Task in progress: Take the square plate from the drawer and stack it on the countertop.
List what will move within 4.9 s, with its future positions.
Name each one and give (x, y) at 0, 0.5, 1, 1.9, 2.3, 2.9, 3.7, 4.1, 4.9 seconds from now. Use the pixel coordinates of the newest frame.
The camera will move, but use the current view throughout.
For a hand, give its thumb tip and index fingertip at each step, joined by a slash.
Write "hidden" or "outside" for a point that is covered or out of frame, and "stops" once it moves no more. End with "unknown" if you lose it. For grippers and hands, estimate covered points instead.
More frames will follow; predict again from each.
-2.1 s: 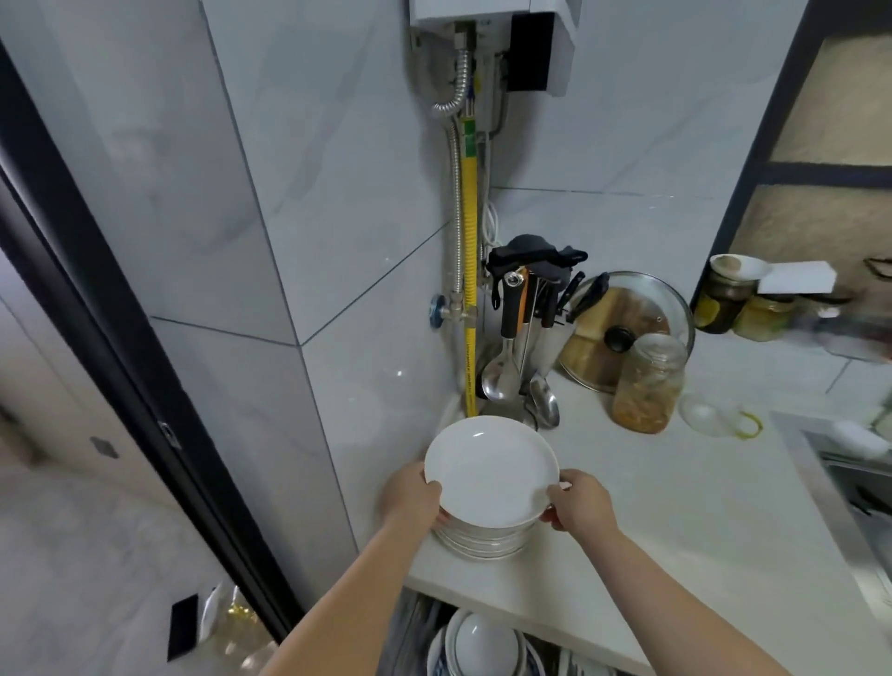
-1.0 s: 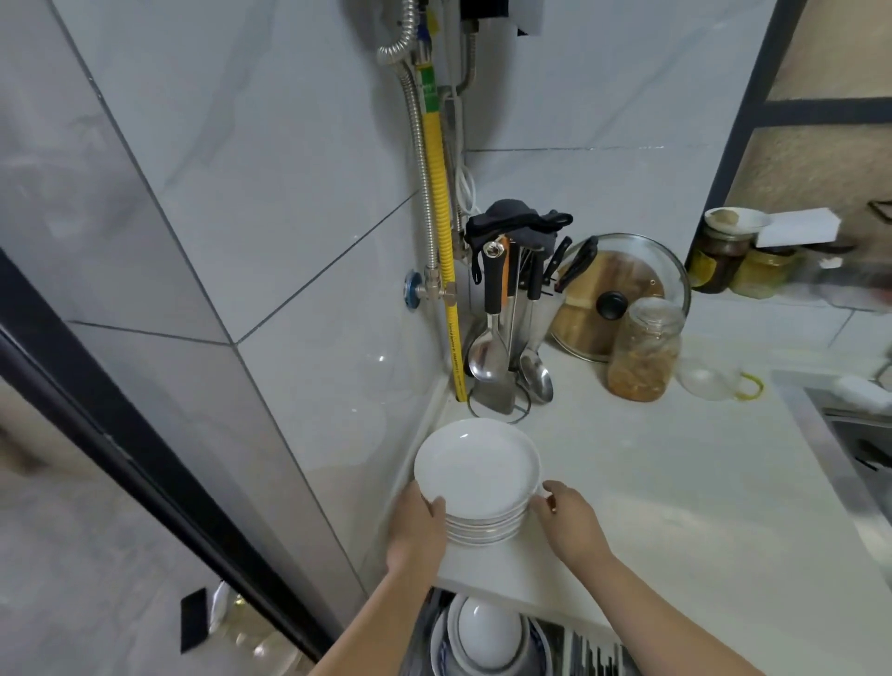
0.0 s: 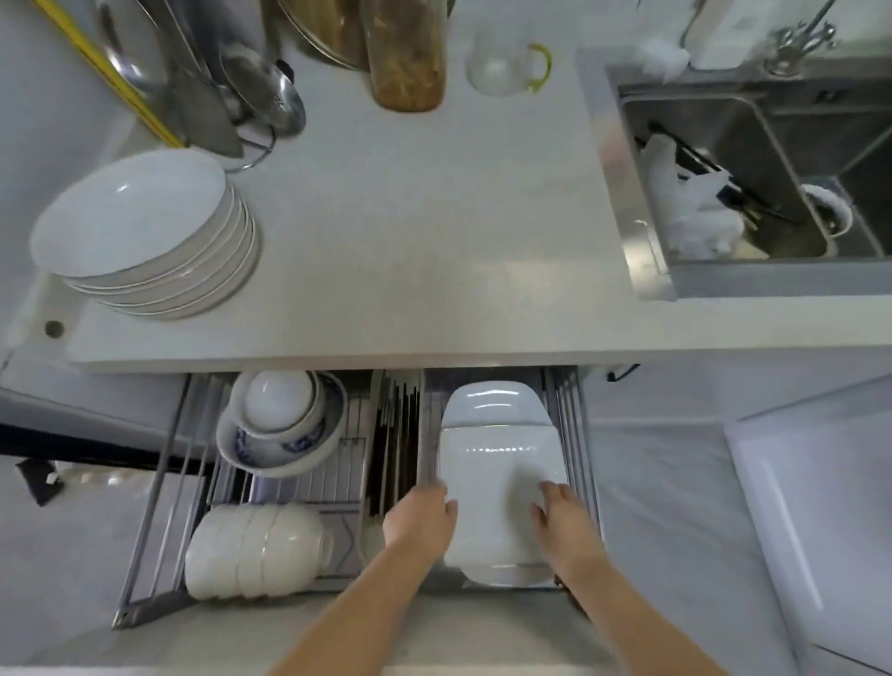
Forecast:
square white plate: (499, 495) (502, 494) (489, 491) (343, 446) (331, 299) (347, 248) (349, 266) stops
left hand: (449, 493)/(445, 499) (432, 500)/(424, 476) (414, 498)/(411, 472) (250, 440)/(253, 424) (240, 323)/(249, 302) (276, 306)/(284, 266) (371, 443)/(356, 428) (467, 523)/(449, 507) (431, 520)/(432, 500)
right hand: (538, 500)/(540, 478) (566, 500)/(578, 461) (560, 498)/(569, 461) (451, 447)/(444, 412) (423, 306)/(434, 292) (441, 269)/(434, 245) (472, 445)/(475, 417) (558, 532)/(561, 511) (573, 531)/(575, 509)

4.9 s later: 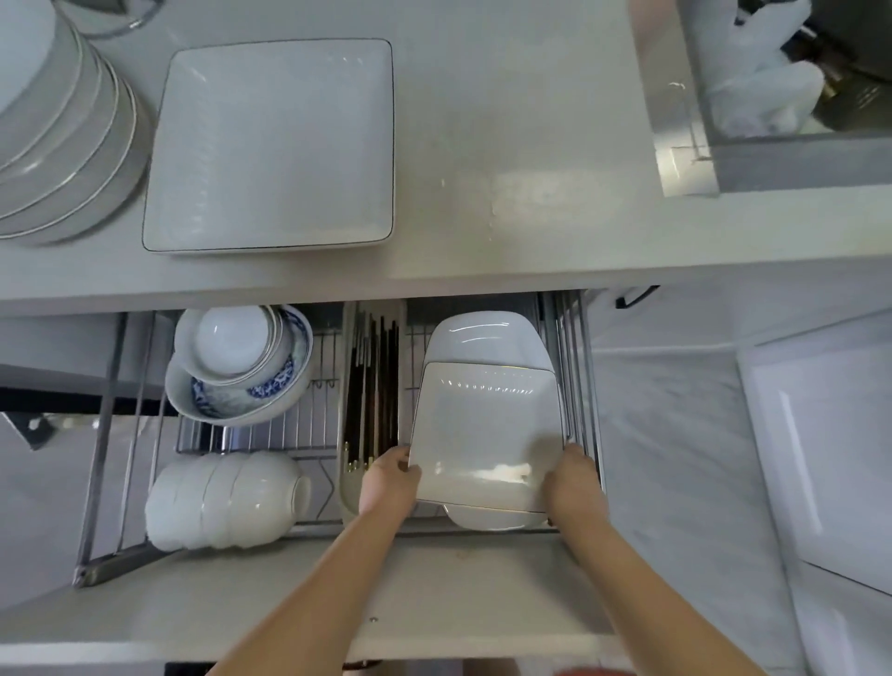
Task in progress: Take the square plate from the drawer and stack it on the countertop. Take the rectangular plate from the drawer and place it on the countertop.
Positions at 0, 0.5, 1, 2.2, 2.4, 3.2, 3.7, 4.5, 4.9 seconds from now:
square white plate: (486, 436) (465, 437) (534, 443) (258, 121) (270, 128) (267, 142) stops
rounded rectangular white platter: (486, 343) (486, 343) (486, 343) (486, 343) (486, 343) (486, 343) (486, 343) (490, 422) (479, 423)
left hand: (411, 468)/(414, 446) (375, 480)/(380, 457) (401, 479)/(416, 452) (92, 178)/(118, 205) (110, 182)/(140, 191) (182, 309)/(174, 275) (385, 454)/(389, 430) (424, 436)/(423, 427) (408, 413)/(407, 401)
right hand: (570, 478)/(572, 453) (560, 485)/(540, 465) (675, 504)/(665, 491) (381, 162)/(373, 167) (390, 168)/(385, 172) (427, 305)/(416, 283) (534, 461)/(534, 441) (539, 433)/(559, 396) (543, 427)/(561, 412)

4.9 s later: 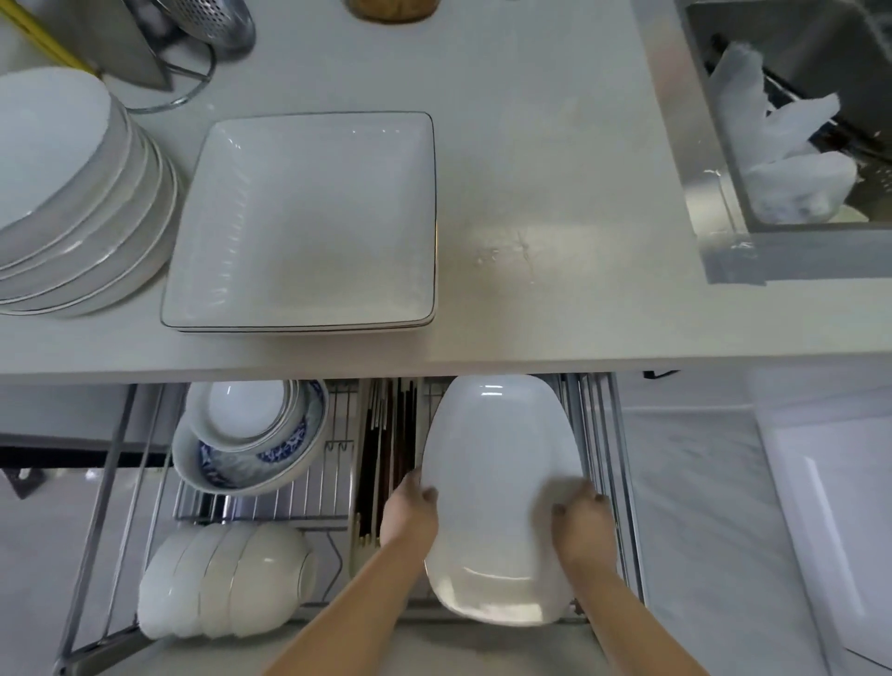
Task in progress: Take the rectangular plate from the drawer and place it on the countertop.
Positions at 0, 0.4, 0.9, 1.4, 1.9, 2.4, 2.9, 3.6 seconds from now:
rounded rectangular white platter: (502, 499) (497, 567) outside hidden hidden (775, 205) (675, 142) (655, 157)
left hand: (427, 486)/(425, 471) (400, 514)/(400, 496) (353, 658)/outside outside (307, 581)/(389, 496) (476, 250)/(517, 207) (477, 200)/(493, 208) (474, 205)/(493, 227)
right hand: (571, 506)/(589, 487) (578, 541)/(572, 526) (670, 663)/(666, 636) outside outside outside/(865, 184) (768, 202)/(738, 156) (737, 218)/(703, 183)

